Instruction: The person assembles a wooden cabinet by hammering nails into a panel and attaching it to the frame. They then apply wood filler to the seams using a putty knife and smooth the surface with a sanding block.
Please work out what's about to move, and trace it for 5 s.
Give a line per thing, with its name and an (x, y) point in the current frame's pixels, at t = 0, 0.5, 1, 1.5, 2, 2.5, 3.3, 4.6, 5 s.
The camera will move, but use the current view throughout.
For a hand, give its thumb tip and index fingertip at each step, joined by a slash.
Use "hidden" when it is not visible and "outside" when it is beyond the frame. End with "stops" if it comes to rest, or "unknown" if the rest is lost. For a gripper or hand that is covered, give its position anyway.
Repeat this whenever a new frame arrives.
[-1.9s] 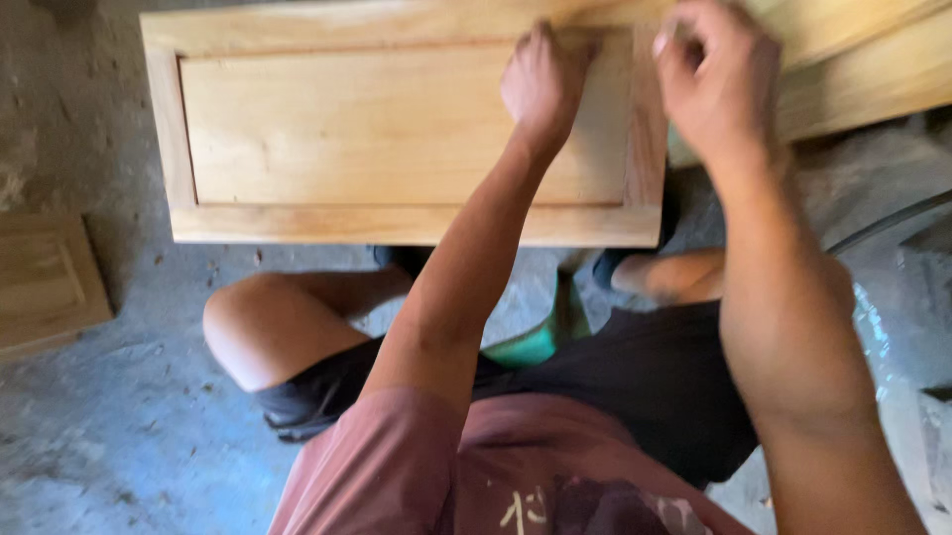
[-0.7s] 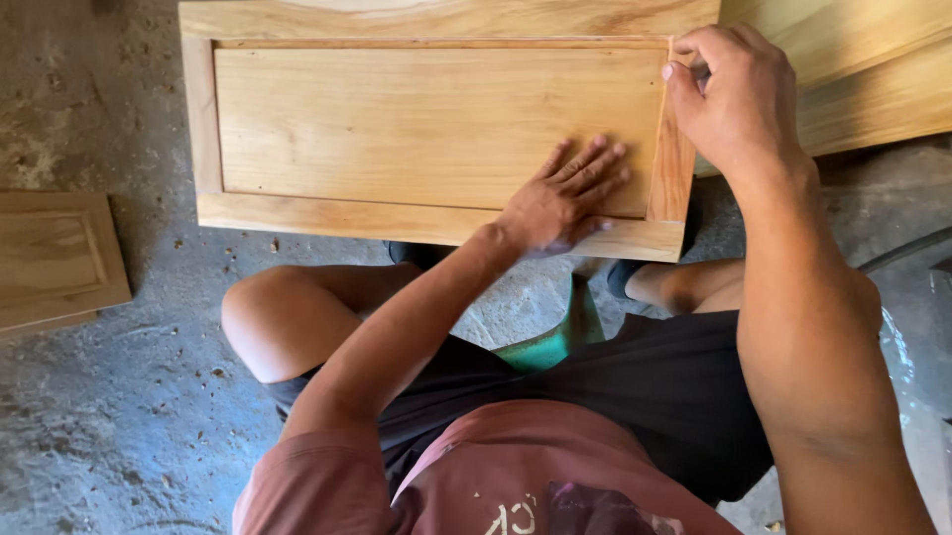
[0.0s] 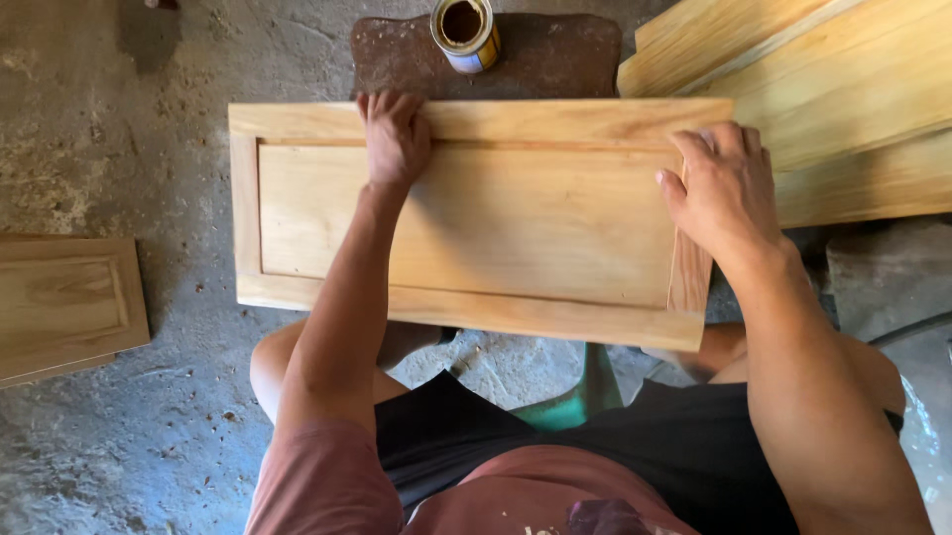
light wooden framed cabinet door: (473, 217) (476, 227) (476, 247) (483, 244) (488, 238) (506, 231) (475, 205) (440, 167) (440, 167)
narrow metal putty knife: hidden hidden (443, 107) (396, 113) (331, 121) (244, 131) (595, 247) (517, 33) (596, 34)
left hand: (418, 108)/(423, 93) (397, 92)/(396, 91) (422, 115)/(416, 114) (407, 73)/(375, 21) unknown
right hand: (663, 178)/(674, 139) (654, 200)/(688, 132) (666, 236)/(746, 207) (667, 216)/(751, 179) (670, 206)/(746, 156) (670, 187)/(752, 145) (587, 254)/(583, 267) (528, 23)/(499, 8) (605, 47)/(571, 29)

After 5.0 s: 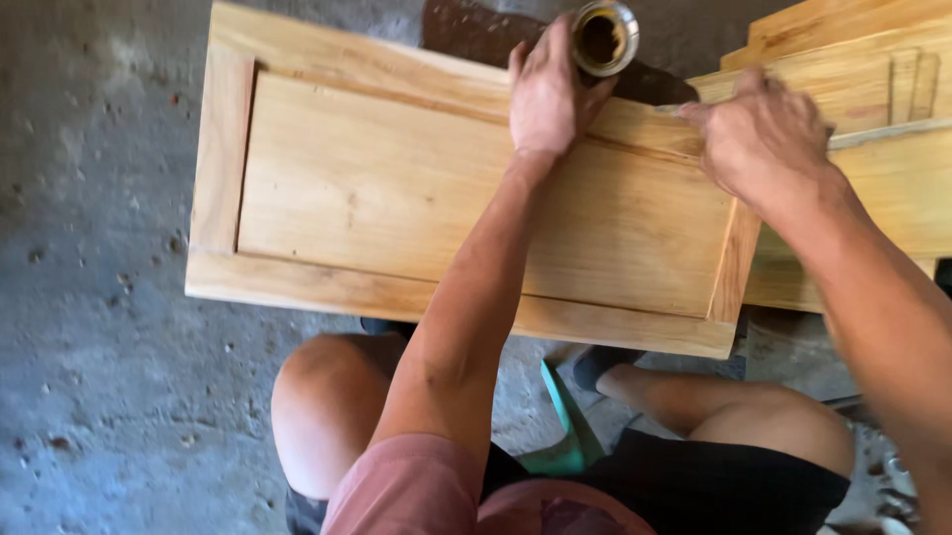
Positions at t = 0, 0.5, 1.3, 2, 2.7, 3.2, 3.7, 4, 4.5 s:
narrow metal putty knife: (699, 114) hidden hidden (948, 344) (837, 414) (723, 486) (670, 458) (665, 463) (670, 468)
small wooden board with filler: hidden hidden hidden hidden hidden (654, 402) (533, 364) (548, 376) (566, 398)
right hand: (716, 133)/(685, 104) (825, 183)/(818, 180) (629, 371)/(645, 365) (950, 339)/(940, 346) outside (717, 472)/(725, 465) (673, 476)/(673, 460) (682, 490)/(677, 478) (687, 488)/(677, 477)

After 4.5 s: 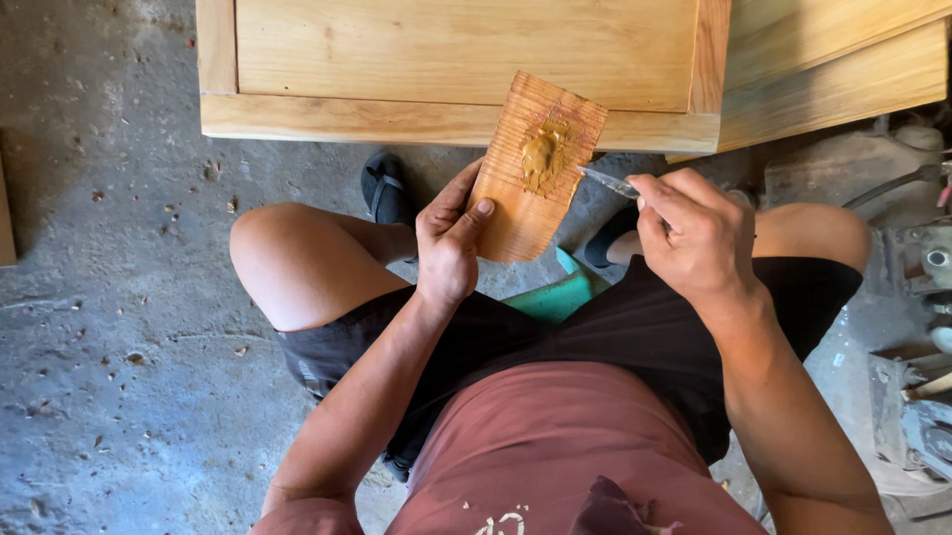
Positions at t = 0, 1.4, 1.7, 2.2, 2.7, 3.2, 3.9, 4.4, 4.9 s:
narrow metal putty knife: (634, 192) outside outside outside outside outside outside outside outside
small wooden board with filler: (534, 166) (544, 75) stops
left hand: (493, 201)/(491, 156) outside stops
right hand: (649, 197)/(633, 179) outside (676, 6)/outside (664, 5)/outside (669, 5)/outside outside (709, 0)/outside (688, 3)/outside (669, 11)/outside

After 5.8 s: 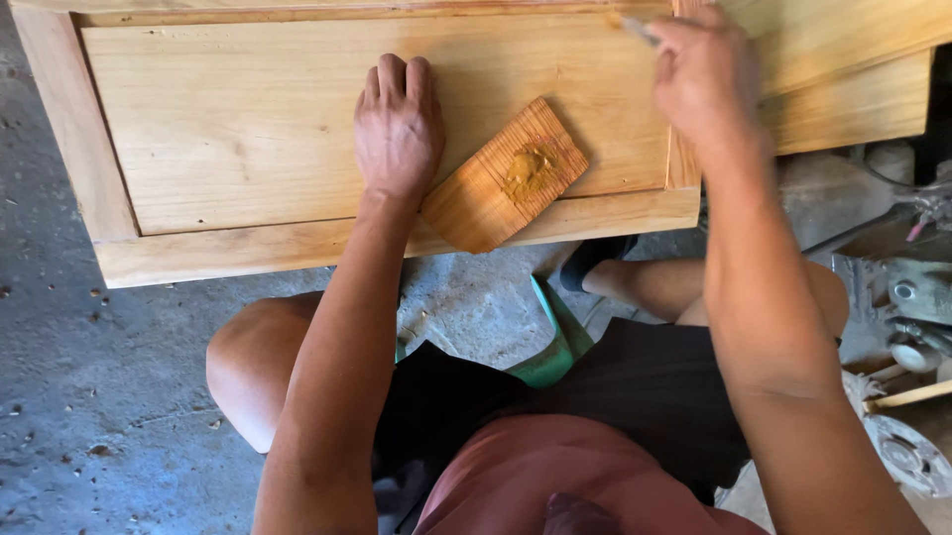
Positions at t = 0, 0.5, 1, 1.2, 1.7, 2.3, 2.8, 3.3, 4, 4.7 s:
narrow metal putty knife: (660, 39) (673, 21) (686, 38) (654, 63) (630, 57) (602, 33) (681, 16) (676, 53) (676, 56) (609, 51)
right hand: (680, 52)/(658, 28) (699, 42)/(671, 26) (690, 63)/(677, 41) (654, 78)/(652, 48) (639, 68)/(631, 41) (609, 56)/(593, 37) (674, 18)/(642, 11) (686, 64)/(668, 38) (682, 73)/(673, 46) (607, 77)/(611, 61)

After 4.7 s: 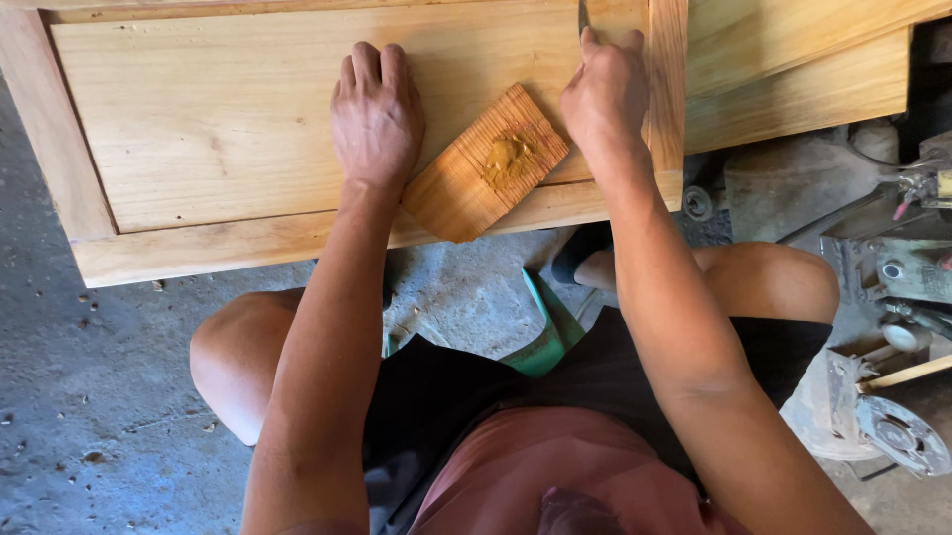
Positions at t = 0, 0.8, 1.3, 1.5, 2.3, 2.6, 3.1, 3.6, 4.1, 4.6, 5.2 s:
narrow metal putty knife: (586, 33) (622, 10) (621, 23) (621, 28) (619, 47) (586, 62) (550, 185) (550, 194) (644, 42) (638, 33) (628, 40)
small wooden board with filler: (486, 165) (486, 165) (486, 165) (486, 165) (486, 165) (486, 165) (497, 173) (495, 169) (499, 145) stops
left hand: (405, 65)/(395, 66) (405, 67)/(396, 65) (404, 70)/(397, 68) (405, 71)/(396, 67) (404, 62)/(393, 62) (407, 69)/(398, 68) (498, 254)/(435, 148) (489, 241)/(439, 148) (492, 220)/(438, 126) stops
right hand: (585, 59)/(589, 43) (622, 38)/(613, 20) unknown

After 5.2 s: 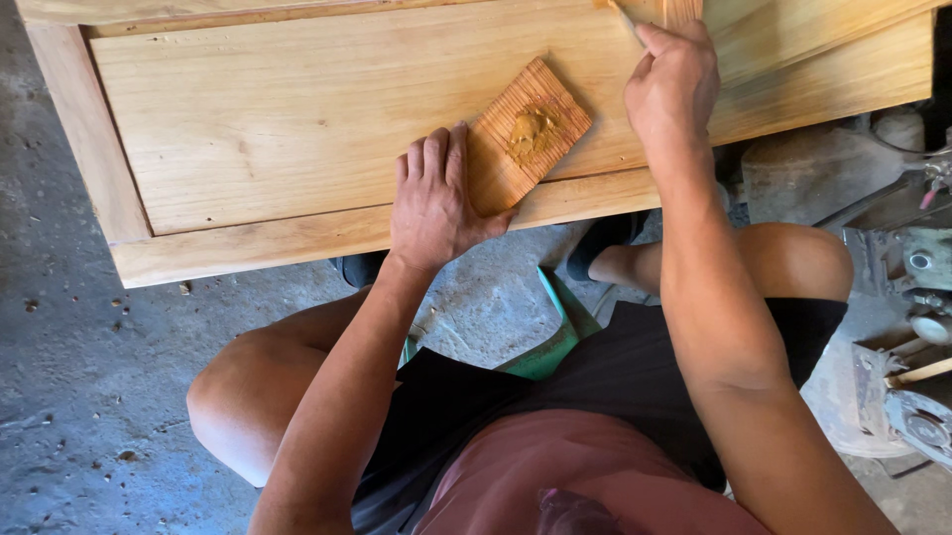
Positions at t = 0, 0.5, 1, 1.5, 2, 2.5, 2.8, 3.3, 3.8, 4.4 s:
narrow metal putty knife: (640, 33) (638, 23) (603, 36) (603, 36) (682, 75) (669, 167) (688, 139) (685, 143) (681, 138) (643, 155)
small wooden board with filler: (516, 138) (516, 138) (516, 138) (516, 138) (516, 138) (516, 138) (516, 138) (516, 138) (516, 138) (441, 132)
left hand: (509, 215)/(454, 122) (509, 213)/(454, 122) (509, 215)/(454, 122) (508, 216)/(452, 122) (505, 208)/(448, 118) (497, 202)/(446, 119) (499, 198)/(446, 119) (501, 197)/(447, 119) (497, 201)/(446, 120) (458, 206)/(378, 124)
right hand: (646, 52)/(639, 26) (648, 48)/(644, 16) (611, 55)/(616, 35) (620, 55)/(619, 33) (687, 87)/(671, 60) (670, 174)/(653, 161) (681, 150)/(659, 152) (682, 154)/(649, 155) (688, 144)/(663, 147) (652, 165)/(653, 159)

